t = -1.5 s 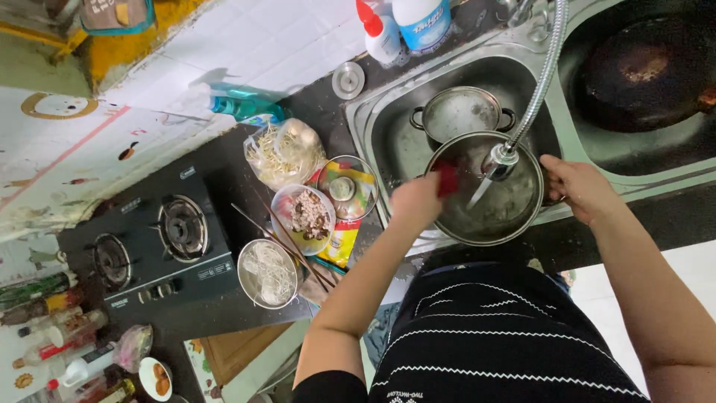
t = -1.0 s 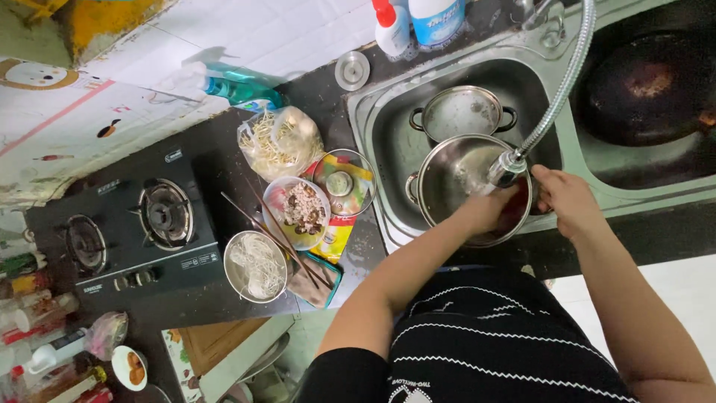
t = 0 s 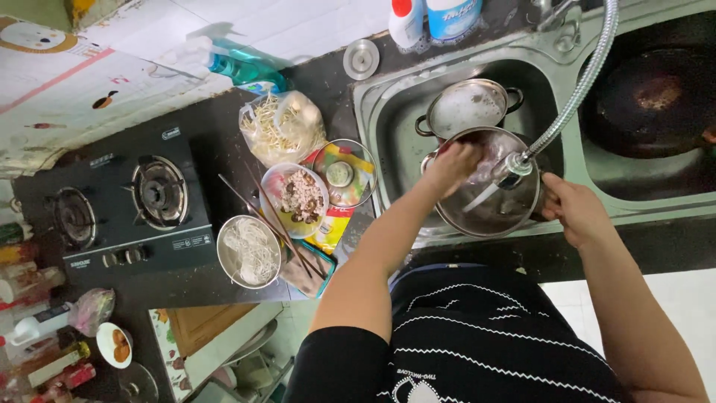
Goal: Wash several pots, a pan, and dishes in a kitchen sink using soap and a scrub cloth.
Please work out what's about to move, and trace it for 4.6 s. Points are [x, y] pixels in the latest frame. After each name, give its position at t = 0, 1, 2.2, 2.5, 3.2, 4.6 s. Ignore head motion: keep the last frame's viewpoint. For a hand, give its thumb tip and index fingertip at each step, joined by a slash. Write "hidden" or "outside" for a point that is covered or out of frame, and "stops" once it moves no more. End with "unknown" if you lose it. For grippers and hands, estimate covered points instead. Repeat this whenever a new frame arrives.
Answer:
large steel pot: [487, 182] [496, 178] [522, 178] [492, 181] [423, 139] outside
red scrub cloth: [475, 160] [534, 188] [454, 178] [437, 191] [463, 205] [480, 153]
left hand: [463, 171]/[481, 157] [540, 196]/[535, 179] [456, 155]/[455, 158] [441, 167]/[436, 165] [461, 191]/[443, 197] [473, 131]/[493, 103]
right hand: [550, 175]/[554, 196] [561, 178]/[561, 199] [599, 166]/[593, 180] [546, 165]/[536, 174] [475, 170]/[470, 168] outside

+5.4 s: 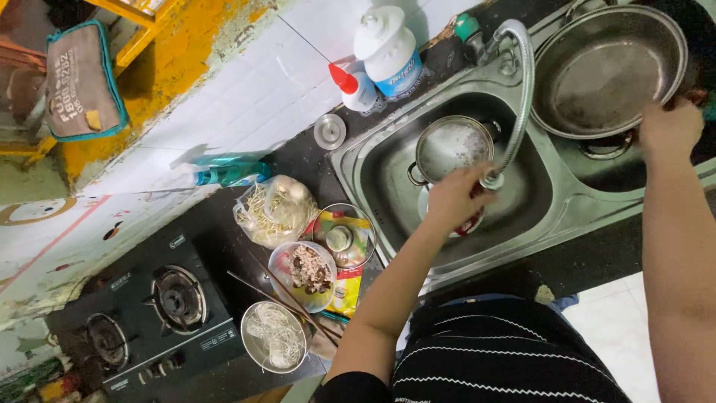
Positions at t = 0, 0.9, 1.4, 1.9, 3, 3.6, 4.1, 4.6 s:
large steel pot: [607, 73] [589, 74] stops
small steel pot with black handles: [454, 150] [451, 151] [433, 204] [448, 227] [464, 172] stops
red scrub cloth: [472, 213] [461, 208] [437, 205] [454, 230] [452, 165] [430, 184] [429, 191] [463, 191]
left hand: [496, 200]/[489, 163] [447, 188]/[457, 180] [434, 183]/[439, 174] [455, 213]/[464, 206] [452, 185]/[455, 169] [486, 191]/[478, 189] [472, 211]/[470, 204] [485, 207]/[475, 208]
right hand: [658, 106]/[671, 105] [475, 184]/[478, 176] [492, 180]/[479, 189] [473, 205]/[469, 211] [494, 187]/[502, 176] [496, 190]/[505, 181] [495, 187]/[501, 176] [496, 188]/[506, 182]

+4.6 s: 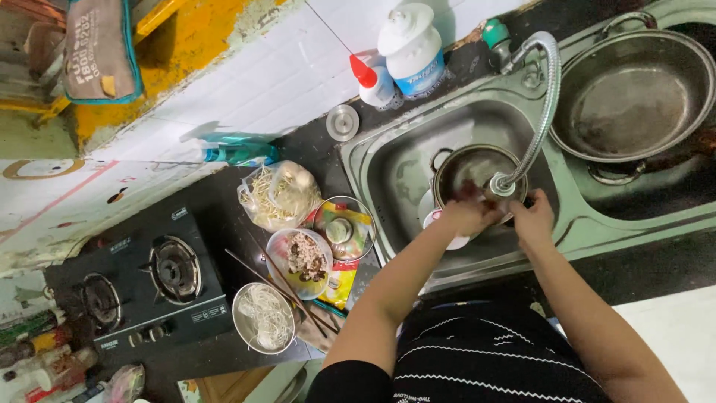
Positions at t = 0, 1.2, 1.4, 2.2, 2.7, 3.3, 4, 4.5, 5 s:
small steel pot with black handles: [479, 185] [464, 197] [461, 197] [475, 191] [483, 196] [449, 195] [456, 200] [498, 195] [439, 188]
red scrub cloth: [475, 198] [482, 171] [490, 173] [476, 196] [442, 201] [440, 204] [424, 217] [445, 223] [430, 207]
left hand: [497, 217]/[486, 216] [500, 215]/[494, 188] [493, 198]/[494, 190] [482, 208]/[475, 188] [434, 192]/[432, 186] [451, 209]/[433, 205] [436, 212]/[428, 212] [444, 198]/[447, 194] [443, 209]/[432, 202]
right hand: [511, 199]/[521, 194] [497, 207]/[504, 192] [495, 217]/[495, 201] [507, 203]/[514, 192] [516, 206]/[522, 196] [482, 191]/[480, 189] [500, 183]/[492, 174] [555, 171]/[550, 168] [480, 183]/[474, 181]

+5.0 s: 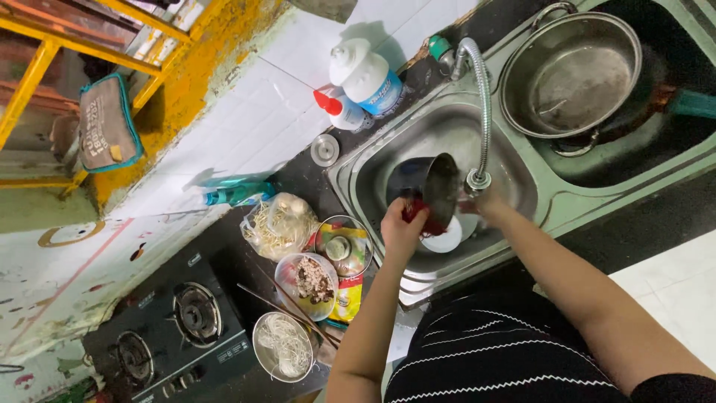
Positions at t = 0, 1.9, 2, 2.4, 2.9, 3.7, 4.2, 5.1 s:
red scrub cloth: [413, 210] [415, 232] [426, 241] [438, 251] [450, 203] [446, 238] [422, 230] [418, 225]
small white bowl: [442, 234] [442, 234] [442, 234] [450, 244] [457, 207] [448, 238] [422, 229] [418, 227]
white dish soap bottle with blue label: [367, 78] [367, 78] [367, 78] [367, 78] [367, 78] [372, 88] [352, 180] [388, 315]
left hand: [425, 211]/[414, 205] [419, 231]/[416, 219] [433, 245]/[420, 226] [442, 248]/[423, 238] [461, 210]/[447, 194] [390, 102]/[362, 83] [363, 200]/[357, 180] [386, 310]/[393, 302]

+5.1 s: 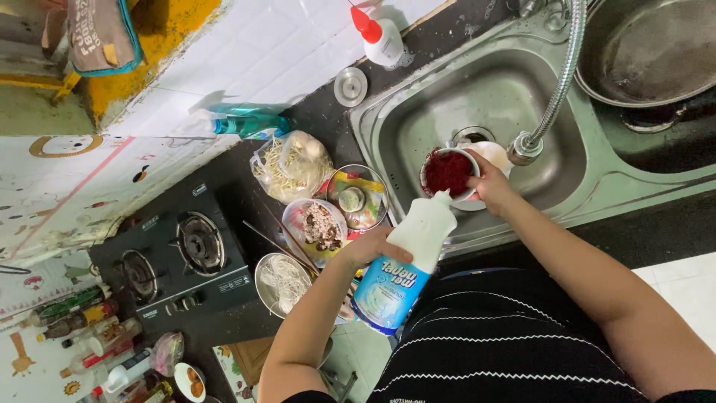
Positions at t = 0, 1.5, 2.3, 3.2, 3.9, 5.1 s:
red scrub cloth: [447, 174] [465, 154] [427, 142] [465, 170] [447, 185] [486, 158]
small white bowl: [450, 176] [470, 168] [458, 164] [451, 124] [515, 124] [515, 124]
white dish soap bottle with blue label: [405, 263] [444, 9] stops
small white saucer: [491, 157] hidden hidden hidden [475, 168] [485, 159]
left hand: [407, 259]/[413, 251] [458, 200]/[479, 164] [443, 138]/[445, 139] [445, 163]/[456, 154] [476, 201]/[475, 198] [482, 191]/[491, 155]
right hand: [463, 182]/[464, 150] [481, 148]/[473, 151] [480, 151]/[464, 153] [457, 149]/[460, 142] [493, 162]/[488, 149] [498, 138]/[492, 140]

